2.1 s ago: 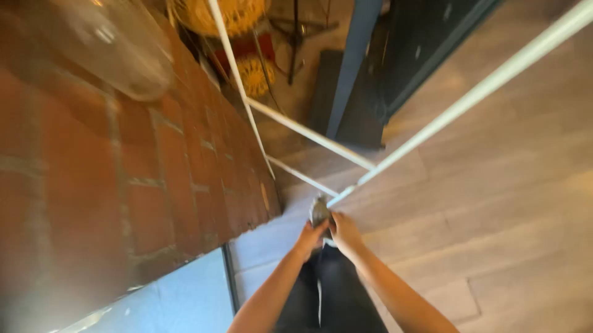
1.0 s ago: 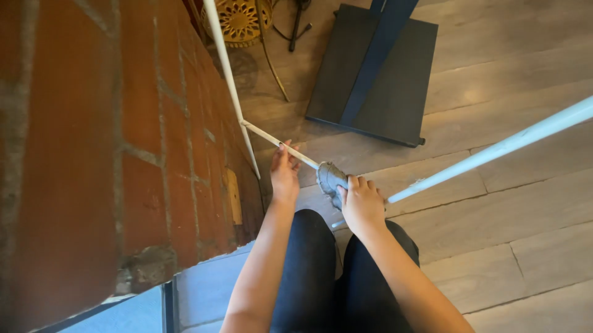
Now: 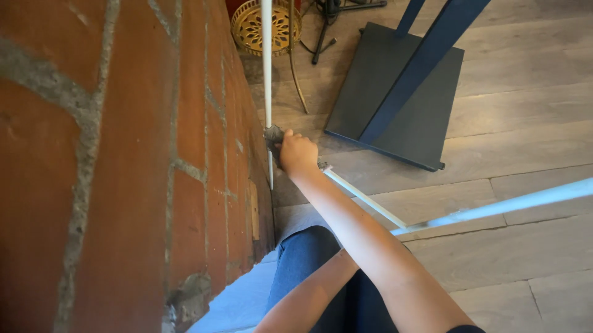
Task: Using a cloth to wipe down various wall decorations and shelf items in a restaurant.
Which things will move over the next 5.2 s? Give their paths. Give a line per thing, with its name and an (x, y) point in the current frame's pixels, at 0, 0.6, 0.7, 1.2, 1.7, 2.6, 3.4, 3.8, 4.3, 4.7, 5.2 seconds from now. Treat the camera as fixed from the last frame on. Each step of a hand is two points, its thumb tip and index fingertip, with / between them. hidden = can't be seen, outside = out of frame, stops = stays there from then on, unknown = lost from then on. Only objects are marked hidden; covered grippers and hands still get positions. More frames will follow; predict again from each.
round gray-purple cleaning cloth: (275, 142) (312, 174) (318, 179) (344, 191) (304, 161) (349, 196) (484, 183) (393, 211) (391, 217) (397, 224) (396, 209)
left hand: (383, 239)/(384, 230) (382, 236)/(384, 227) (381, 235)/(383, 226) (370, 229)/(372, 229) (385, 233)/(387, 224) (382, 234)/(384, 223) (380, 224)/(372, 222) (380, 226)/(375, 221) (377, 230)/(371, 213) (386, 237)/(380, 232) (374, 226)/(375, 217)
right hand: (281, 144)/(291, 140) (317, 180)/(331, 178) (322, 186)/(336, 181) (352, 199)/(366, 195) (307, 166)/(318, 165) (357, 201)/(361, 184) (492, 191)/(486, 162) (405, 207)/(396, 199) (400, 211)/(394, 207) (425, 213)/(396, 210) (413, 227)/(395, 213)

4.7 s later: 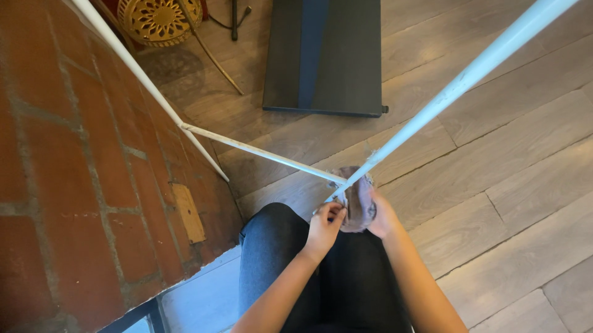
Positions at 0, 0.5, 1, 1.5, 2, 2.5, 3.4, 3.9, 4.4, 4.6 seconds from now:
round gray-purple cleaning cloth: (356, 199) (354, 184) (338, 184) (338, 184) (336, 185) (329, 225) (210, 95) (217, 103) (258, 130) (227, 88)
left hand: (346, 213)/(340, 207) (333, 202)/(333, 193) (332, 208)/(330, 203) (327, 211)/(327, 205) (326, 212)/(325, 207) (315, 212)/(313, 199) (327, 227)/(329, 221) (323, 224)/(324, 221) (323, 226)/(324, 224) (327, 230)/(328, 225)
right hand: (381, 185)/(354, 184) (370, 199)/(354, 188) (346, 197)/(349, 184) (342, 198)/(347, 187) (339, 200)/(344, 190) (331, 231)/(341, 214) (219, 110)/(222, 104) (224, 125)/(226, 108) (267, 151)/(274, 141) (223, 98)/(229, 93)

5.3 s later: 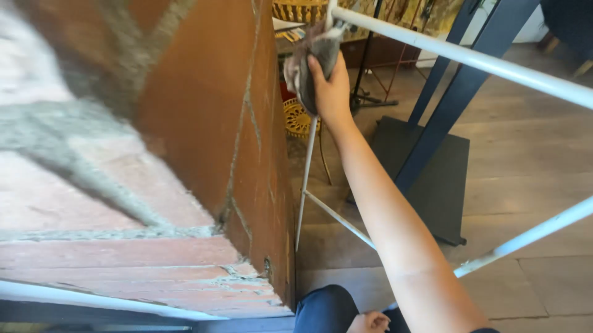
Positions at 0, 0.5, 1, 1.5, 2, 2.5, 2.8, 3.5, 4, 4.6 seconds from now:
round gray-purple cleaning cloth: (311, 67) (302, 171) (351, 245) (387, 295) (334, 204) (333, 125) (238, 107) (250, 134) (253, 135) (272, 137)
clear glass bottle on twine: hidden hidden hidden outside outside outside outside (139, 91) (138, 81) (167, 101)
left hand: (387, 320)/(387, 319) (366, 313)/(380, 309) (320, 270)/(342, 261) (352, 295)/(358, 294) (289, 222)/(291, 226) (268, 203)/(252, 190) (231, 181)/(240, 155) (236, 165)/(250, 146) (244, 167)/(245, 149) (261, 167)/(234, 158)
right hand: (311, 60)/(318, 48) (298, 175)/(298, 167) (358, 257)/(348, 254) (422, 302)/(401, 275) (366, 200)/(342, 189) (347, 149)/(339, 131) (255, 152)/(247, 82) (253, 152)/(261, 125) (257, 147)/(262, 120) (272, 126)/(265, 118)

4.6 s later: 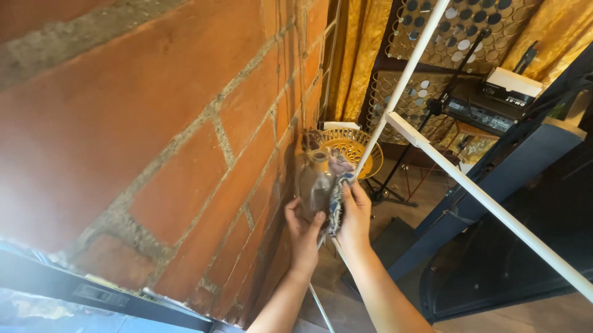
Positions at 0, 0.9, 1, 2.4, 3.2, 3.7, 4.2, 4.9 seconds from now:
round gray-purple cleaning cloth: (340, 192) (325, 191) (325, 194) (331, 195) (323, 178) (340, 189) (339, 188) (348, 192)
clear glass bottle on twine: (316, 187) hidden hidden (300, 192) (309, 189) (330, 188) (332, 190) (327, 196)
left hand: (322, 214)/(302, 197) (303, 206)/(305, 186) (304, 207)/(307, 185) (317, 182)/(313, 167) (310, 191)/(310, 167) (315, 195)/(312, 176) (326, 201)/(310, 168) (326, 204)/(313, 171)
right hand: (343, 185)/(339, 175) (319, 215)/(319, 196) (321, 219)/(321, 200) (326, 206)/(331, 182) (320, 193)/(328, 163) (337, 195)/(341, 173) (344, 197)/(347, 180) (353, 200)/(351, 180)

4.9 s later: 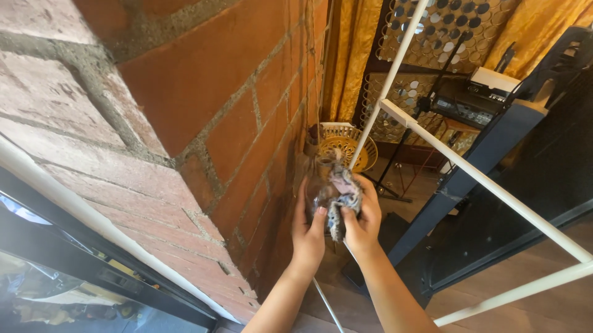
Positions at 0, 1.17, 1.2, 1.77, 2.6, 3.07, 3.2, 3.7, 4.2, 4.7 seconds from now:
round gray-purple cleaning cloth: (342, 196) (337, 186) (339, 185) (341, 187) (341, 194) (342, 171) (323, 168) (333, 164) (341, 225) (369, 199)
clear glass bottle on twine: (319, 190) (310, 192) (310, 192) (315, 193) (320, 191) (329, 200) (328, 202) (319, 191) (326, 189) (321, 188)
left hand: (322, 210)/(308, 180) (327, 211)/(293, 186) (327, 211)/(293, 186) (326, 212)/(297, 191) (335, 211)/(298, 182) (321, 213)/(320, 192) (313, 208)/(322, 193) (303, 203)/(309, 188) (336, 213)/(309, 185) (314, 208)/(299, 187)
right hand: (347, 204)/(344, 185) (338, 187)/(336, 179) (340, 184)/(338, 177) (347, 185)/(338, 184) (339, 201)/(336, 189) (355, 161)/(344, 162) (336, 157)/(325, 153) (341, 174)/(341, 164) (352, 212)/(339, 208) (391, 181)/(382, 173)

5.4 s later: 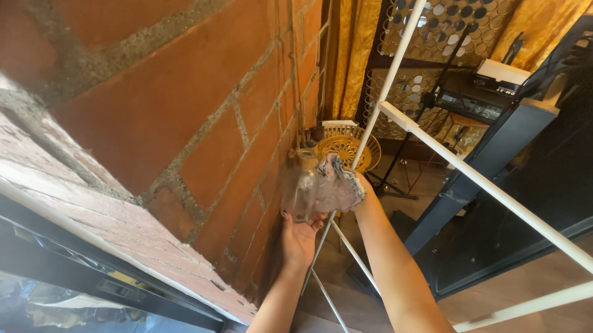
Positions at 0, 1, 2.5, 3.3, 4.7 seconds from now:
round gray-purple cleaning cloth: (337, 185) (347, 205) (337, 208) (332, 209) (355, 232)
clear glass bottle on twine: (301, 188) (299, 170) stops
slender clear glass bottle on twine: (301, 173) (301, 173) (318, 193) (316, 185) (335, 176)
left hand: (284, 214)/(307, 200) (314, 214)/(320, 200) (321, 215)/(303, 196) (314, 216)/(302, 195) (345, 197)/(326, 180)
right hand: (339, 163)/(331, 160) (362, 187)/(351, 181) (339, 193)/(330, 193) (331, 220)/(331, 205) (359, 230)/(353, 232)

